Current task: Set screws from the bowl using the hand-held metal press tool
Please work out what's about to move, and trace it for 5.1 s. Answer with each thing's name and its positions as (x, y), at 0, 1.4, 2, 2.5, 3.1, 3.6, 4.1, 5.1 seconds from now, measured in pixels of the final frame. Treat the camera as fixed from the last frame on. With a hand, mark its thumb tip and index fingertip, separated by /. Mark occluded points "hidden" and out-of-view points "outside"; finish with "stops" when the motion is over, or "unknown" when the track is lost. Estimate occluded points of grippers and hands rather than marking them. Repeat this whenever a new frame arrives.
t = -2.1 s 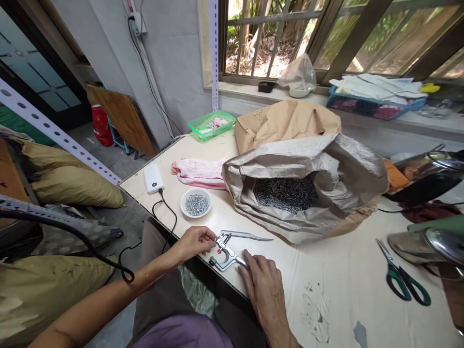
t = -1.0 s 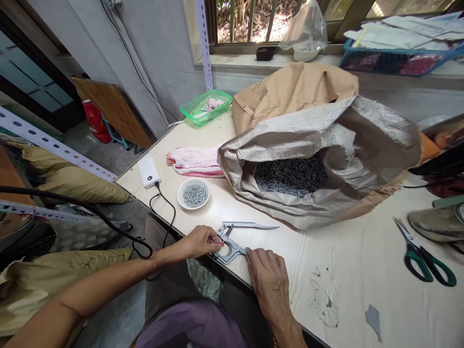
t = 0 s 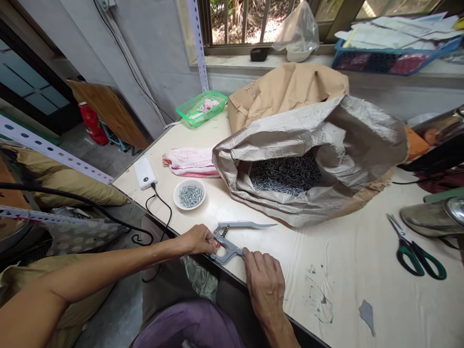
silver metal press tool: (233, 244) (233, 242) (234, 244) (234, 245) (234, 245) (246, 250) (244, 249) (232, 243)
left hand: (213, 251)/(212, 252) (215, 249)/(210, 251) (215, 250)/(212, 251) (212, 248)/(211, 250) (212, 248)/(210, 250) (244, 265)/(253, 234) (250, 259)/(241, 248) (216, 245)/(209, 244)
right hand: (249, 257)/(243, 249) (250, 255)/(252, 223) (249, 256)/(252, 226) (249, 262)/(255, 231) (250, 261)/(256, 232) (252, 257)/(256, 235) (252, 252)/(254, 255) (244, 264)/(244, 247)

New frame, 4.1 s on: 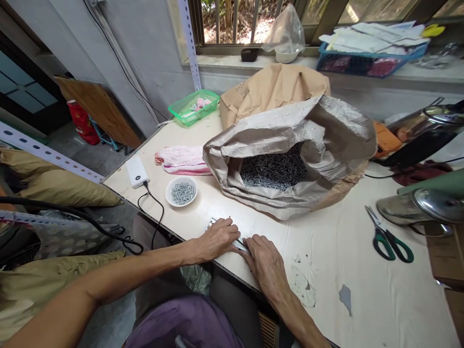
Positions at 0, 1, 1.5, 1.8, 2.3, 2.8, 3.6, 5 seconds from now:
silver metal press tool: (235, 243) (221, 239) (223, 237) (226, 232) (225, 231) (225, 231) (219, 229) (219, 229)
left hand: (240, 252)/(232, 242) (208, 240)/(202, 239) unknown
right hand: (242, 245)/(244, 248) (235, 256)/(235, 240) (236, 253)/(232, 250) (238, 250)/(235, 245) (237, 249)/(235, 242) (237, 249)/(237, 244) (221, 239)/(216, 227) (216, 235)/(211, 227)

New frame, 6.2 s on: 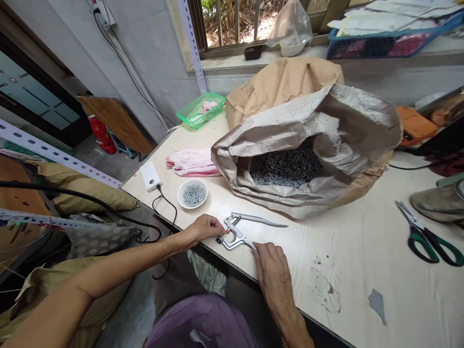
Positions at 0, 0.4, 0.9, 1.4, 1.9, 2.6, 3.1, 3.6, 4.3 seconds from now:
silver metal press tool: (240, 233) (241, 231) (243, 230) (239, 227) (240, 227) (239, 229) (238, 232) (248, 237) (249, 237)
left hand: (225, 232)/(222, 234) (224, 231)/(223, 232) (228, 254)/(234, 254) (224, 240)/(227, 241) (223, 231)/(220, 235) (220, 236)/(218, 240) (220, 236)/(219, 240) (247, 251)/(251, 222) (254, 241)/(247, 237)
right hand: (255, 250)/(252, 248) (256, 249)/(254, 247) (274, 227)/(263, 219) (259, 221)/(259, 219) (256, 239)/(253, 242) (250, 243)/(254, 222) (253, 245)/(258, 212) (254, 243)/(254, 225) (263, 237)/(261, 241)

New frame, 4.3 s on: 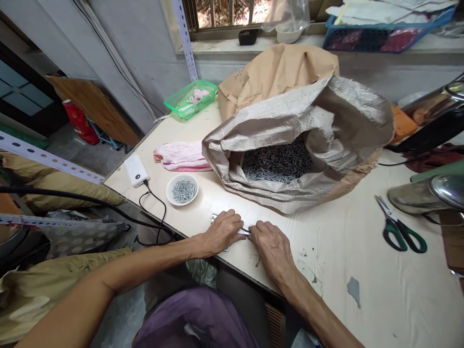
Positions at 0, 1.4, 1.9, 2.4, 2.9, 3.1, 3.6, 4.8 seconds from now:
silver metal press tool: (241, 232) (227, 226) (228, 225) (228, 224) (222, 221) (222, 221) (225, 227) (225, 227)
small silver screw: hidden hidden hidden hidden (216, 222) (219, 229) (209, 230) (213, 233)
left hand: (245, 236)/(238, 232) (199, 258)/(197, 262) (192, 184)/(192, 185) (190, 182)/(192, 185) (214, 215)/(214, 223) (219, 226)/(221, 227) (210, 229)/(207, 232) (216, 237)/(209, 240)
right hand: (254, 232)/(252, 236) (246, 241)/(244, 238) (246, 241)/(245, 236) (247, 241)/(244, 235) (218, 232)/(215, 229) (220, 233)/(218, 235) (243, 240)/(244, 227) (245, 235)/(238, 227)

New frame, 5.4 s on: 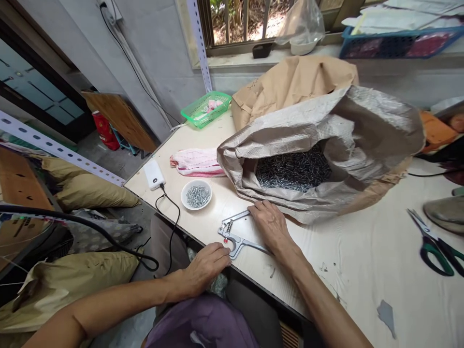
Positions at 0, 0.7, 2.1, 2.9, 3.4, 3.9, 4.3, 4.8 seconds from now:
silver metal press tool: (237, 233) (237, 235) (254, 244) hidden hidden (230, 242) (233, 243) (240, 238)
left hand: (225, 264)/(231, 266) (223, 245)/(220, 248) (253, 255)/(258, 230) unknown
right hand: (256, 211)/(252, 216) (259, 215)/(250, 216) (257, 247)/(259, 230) unknown

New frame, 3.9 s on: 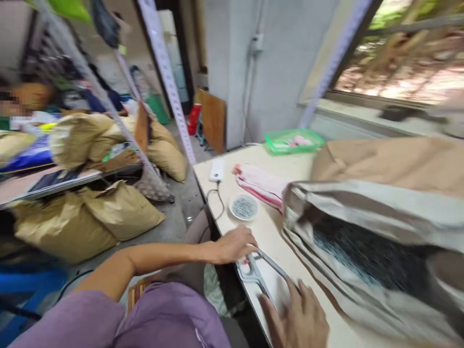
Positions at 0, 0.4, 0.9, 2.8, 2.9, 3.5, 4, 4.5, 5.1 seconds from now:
silver metal press tool: (258, 269) (260, 273) (269, 274) hidden hidden hidden (279, 278) stops
left hand: (259, 252)/(254, 250) (245, 269)/(237, 267) (244, 263)/(238, 261) unknown

